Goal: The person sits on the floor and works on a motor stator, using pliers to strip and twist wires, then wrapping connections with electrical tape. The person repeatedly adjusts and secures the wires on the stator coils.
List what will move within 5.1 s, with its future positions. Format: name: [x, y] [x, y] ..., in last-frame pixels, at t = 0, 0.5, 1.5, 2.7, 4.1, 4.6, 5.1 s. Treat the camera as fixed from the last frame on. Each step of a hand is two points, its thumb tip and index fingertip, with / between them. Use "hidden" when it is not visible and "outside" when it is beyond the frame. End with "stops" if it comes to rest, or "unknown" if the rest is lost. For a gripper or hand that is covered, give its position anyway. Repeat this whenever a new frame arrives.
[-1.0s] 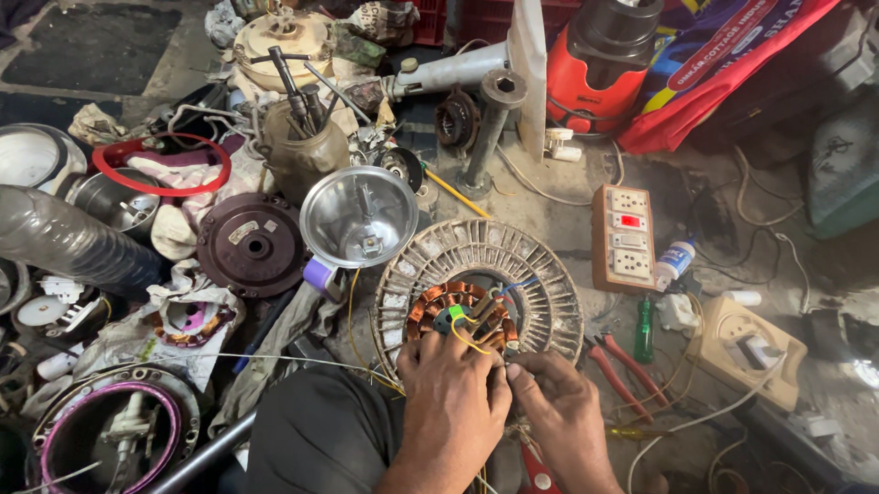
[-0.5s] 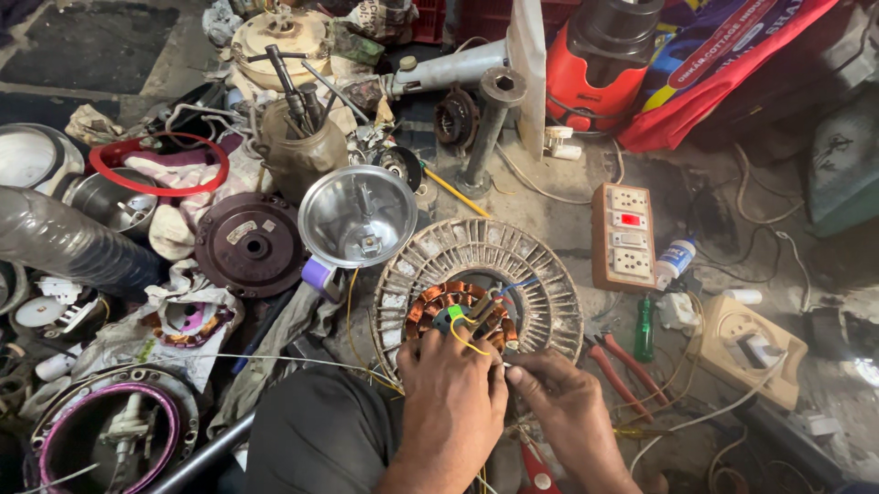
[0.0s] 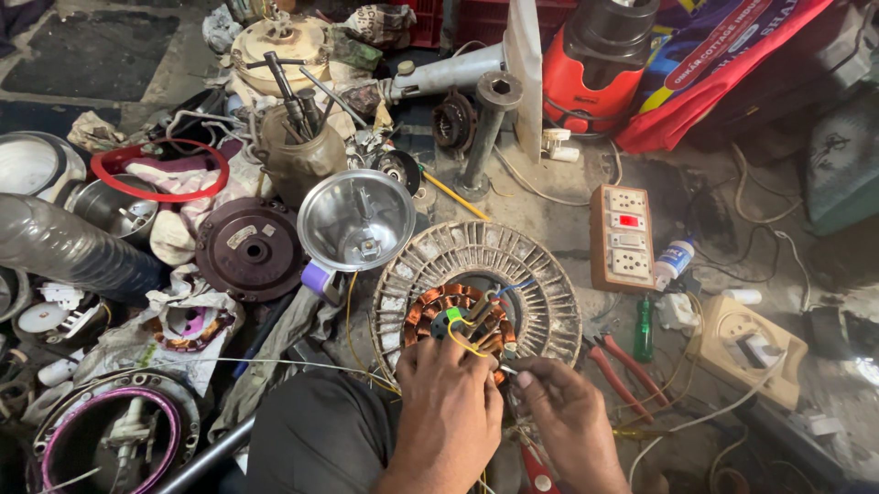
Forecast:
motor stator with copper coils: [459, 331] [455, 332] [430, 333] [423, 333] [424, 333] [429, 331] [432, 332]
left hand: [494, 385]/[489, 358] [494, 367]/[482, 358] [464, 366]/[454, 357] [442, 383]/[445, 360] [443, 402]/[454, 357] [443, 405]/[457, 365] [438, 394]/[432, 354]
right hand: [523, 378]/[516, 367] [516, 379]/[513, 360] [492, 396]/[482, 370] [480, 411]/[469, 373] [480, 406]/[481, 353] [483, 400]/[472, 359] [495, 388]/[501, 347]

